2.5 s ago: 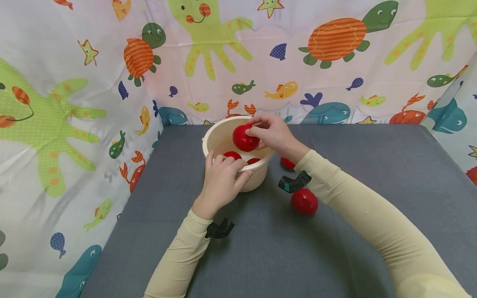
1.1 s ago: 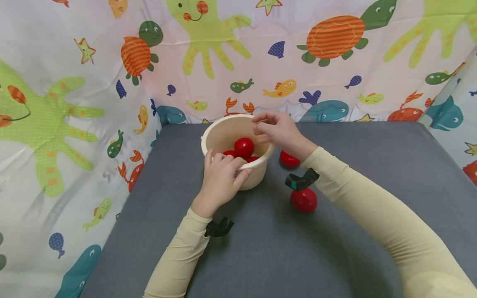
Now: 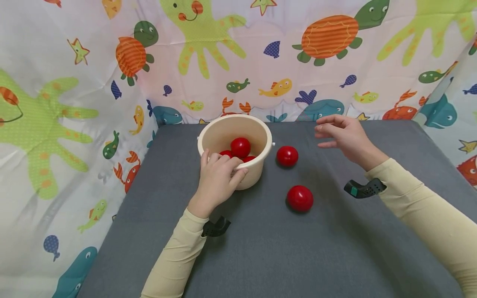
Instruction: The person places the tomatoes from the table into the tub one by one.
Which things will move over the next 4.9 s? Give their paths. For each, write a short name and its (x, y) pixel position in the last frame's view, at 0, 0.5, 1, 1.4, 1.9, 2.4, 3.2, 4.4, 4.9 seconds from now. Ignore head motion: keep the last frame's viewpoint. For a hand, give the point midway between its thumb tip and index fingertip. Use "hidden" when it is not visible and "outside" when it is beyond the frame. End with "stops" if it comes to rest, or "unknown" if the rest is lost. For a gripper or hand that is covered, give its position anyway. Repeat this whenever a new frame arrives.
red tomato: (300, 199) (300, 199) (300, 199) (300, 199) (297, 199) (294, 198) (295, 187) (264, 125) (244, 132)
right hand: (317, 125) (318, 153) (310, 177) (301, 185) (297, 187) (295, 187) (295, 176) (266, 113) (245, 120)

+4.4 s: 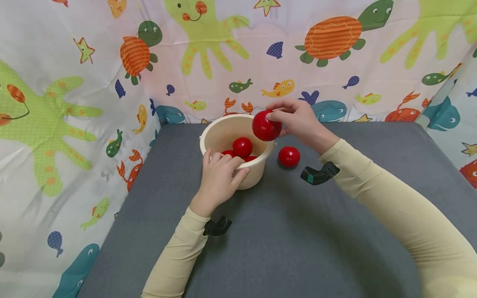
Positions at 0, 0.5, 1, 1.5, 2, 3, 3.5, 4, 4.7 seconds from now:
red tomato: (267, 125) (247, 132) (241, 140) (240, 143) (224, 152) stops
right hand: (269, 113) (248, 120) (242, 129) (239, 135) (241, 136) (292, 112) (307, 121) (305, 135) (289, 148)

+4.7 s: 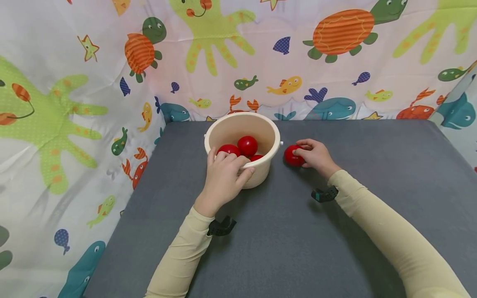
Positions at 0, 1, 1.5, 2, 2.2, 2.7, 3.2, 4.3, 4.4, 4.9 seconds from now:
red tomato: (294, 156) (295, 156) (300, 138) (291, 116) (281, 114) (254, 124) (243, 140) (257, 153) stops
right hand: (296, 147) (296, 148) (301, 129) (292, 106) (282, 104) (253, 116) (241, 131) (260, 123) (268, 120) (316, 123)

